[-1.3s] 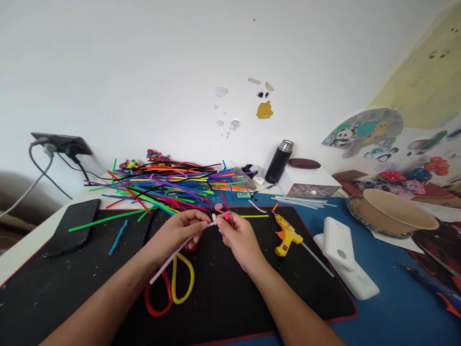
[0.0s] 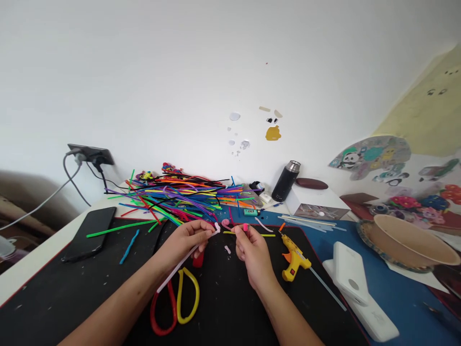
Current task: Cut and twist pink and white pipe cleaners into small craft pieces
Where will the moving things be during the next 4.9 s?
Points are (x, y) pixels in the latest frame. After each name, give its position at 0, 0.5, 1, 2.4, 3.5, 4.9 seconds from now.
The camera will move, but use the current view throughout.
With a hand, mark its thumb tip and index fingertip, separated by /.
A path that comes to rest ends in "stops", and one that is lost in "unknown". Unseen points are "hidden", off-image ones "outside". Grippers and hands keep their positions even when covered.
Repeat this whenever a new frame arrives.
pink lighter: (246, 229) (233, 236) (218, 253) (216, 274) stops
right hand: (236, 225)/(233, 232) (224, 235)/(222, 243) (205, 257)/(222, 271) (224, 237)/(222, 239) (229, 233)/(226, 240) (226, 253)/(226, 255)

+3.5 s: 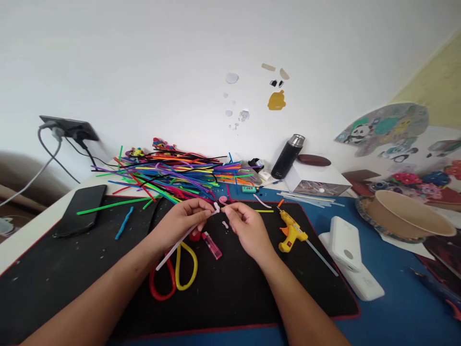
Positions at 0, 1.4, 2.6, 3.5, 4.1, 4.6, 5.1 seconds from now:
small pale pink pipe cleaner piece: (225, 225) (220, 227) (223, 210) (221, 226) stops
right hand: (226, 208)/(222, 215) (224, 227)/(223, 230) (223, 210)/(227, 216) (226, 224)/(224, 227) (208, 243)/(210, 238) (220, 215)/(216, 218) (220, 213)/(219, 213)

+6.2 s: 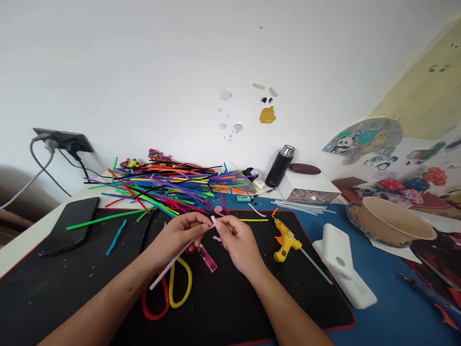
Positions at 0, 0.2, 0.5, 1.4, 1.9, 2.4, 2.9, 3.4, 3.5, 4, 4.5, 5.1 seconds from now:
long pale pink pipe cleaner: (181, 252) (180, 253) (179, 255) (180, 256) (176, 266) (181, 265) (185, 266) (189, 270) (188, 265) (183, 248) stops
left hand: (211, 226)/(211, 228) (210, 223)/(210, 226) (211, 225)/(211, 228) (213, 227)/(211, 231) (212, 225)/(206, 231) (213, 220)/(204, 228) (212, 222)/(205, 231) (215, 228)/(212, 232) (217, 234)/(213, 237) (211, 224)/(206, 234) stops
right hand: (215, 223)/(213, 228) (214, 224)/(214, 228) (215, 225)/(214, 230) (216, 225)/(215, 233) (210, 230)/(210, 237) (210, 228)/(210, 234) (211, 228)/(211, 236) (213, 227)/(214, 234) (215, 226)/(216, 233) (223, 219)/(219, 224) (221, 235)/(219, 237) (218, 240)/(217, 240)

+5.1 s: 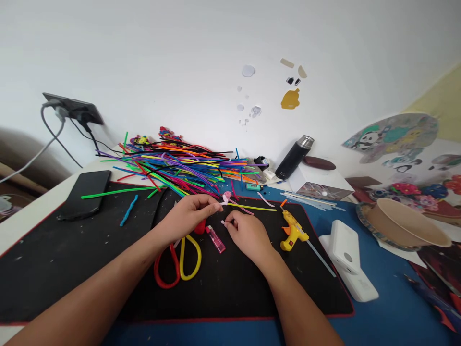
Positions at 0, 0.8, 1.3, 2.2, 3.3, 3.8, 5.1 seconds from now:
small pale pink pipe cleaner piece: (223, 223) (230, 206) (232, 205) (231, 206) (230, 206) (220, 220) (222, 223)
left hand: (222, 205)/(220, 213) (222, 206)/(218, 216) (225, 211)/(221, 221) (225, 213)/(220, 223) (222, 210)/(219, 219) stops
right hand: (227, 223)/(226, 223) (230, 207)/(232, 212) (232, 205)/(234, 211) (231, 206)/(234, 212) (230, 207)/(232, 212) (225, 222)/(223, 224) (223, 226)/(224, 221)

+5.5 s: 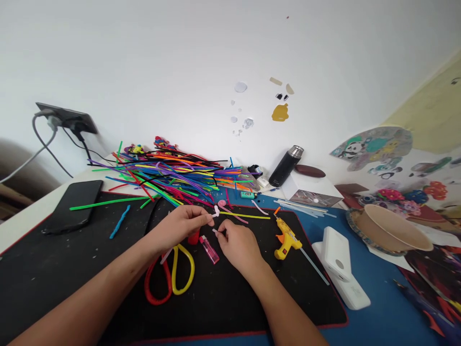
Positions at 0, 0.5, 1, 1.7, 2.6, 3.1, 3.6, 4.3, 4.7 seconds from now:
small pale pink pipe cleaner piece: (215, 232) (215, 231) (215, 229) (217, 232) (214, 232) (221, 220) stops
left hand: (215, 217)/(211, 227) (215, 217)/(212, 228) (214, 218)/(211, 228) (216, 220)/(213, 230) (216, 218)/(213, 228) (216, 218)/(212, 229) (213, 226)/(208, 234) stops
right hand: (219, 233)/(219, 232) (220, 232)/(220, 233) (218, 232)/(220, 233) (224, 224)/(223, 227) (220, 234)/(218, 233) (223, 222)/(223, 226) stops

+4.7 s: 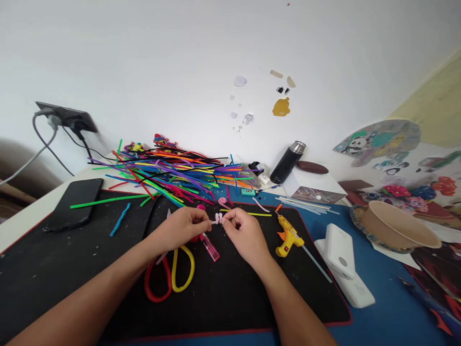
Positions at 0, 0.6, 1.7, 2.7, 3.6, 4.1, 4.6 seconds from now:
small pale pink pipe cleaner piece: (220, 217) (216, 227) stops
left hand: (214, 226)/(207, 233) (210, 210)/(207, 220) (210, 207)/(208, 218) (211, 208)/(209, 219) (212, 211)/(210, 221) (212, 212)/(210, 222) (216, 216)/(207, 228)
right hand: (224, 220)/(223, 223) (223, 229)/(220, 230) (225, 222)/(220, 222) (222, 226)/(220, 226) (220, 227)/(216, 228) (222, 221)/(217, 222) (219, 218)/(219, 215)

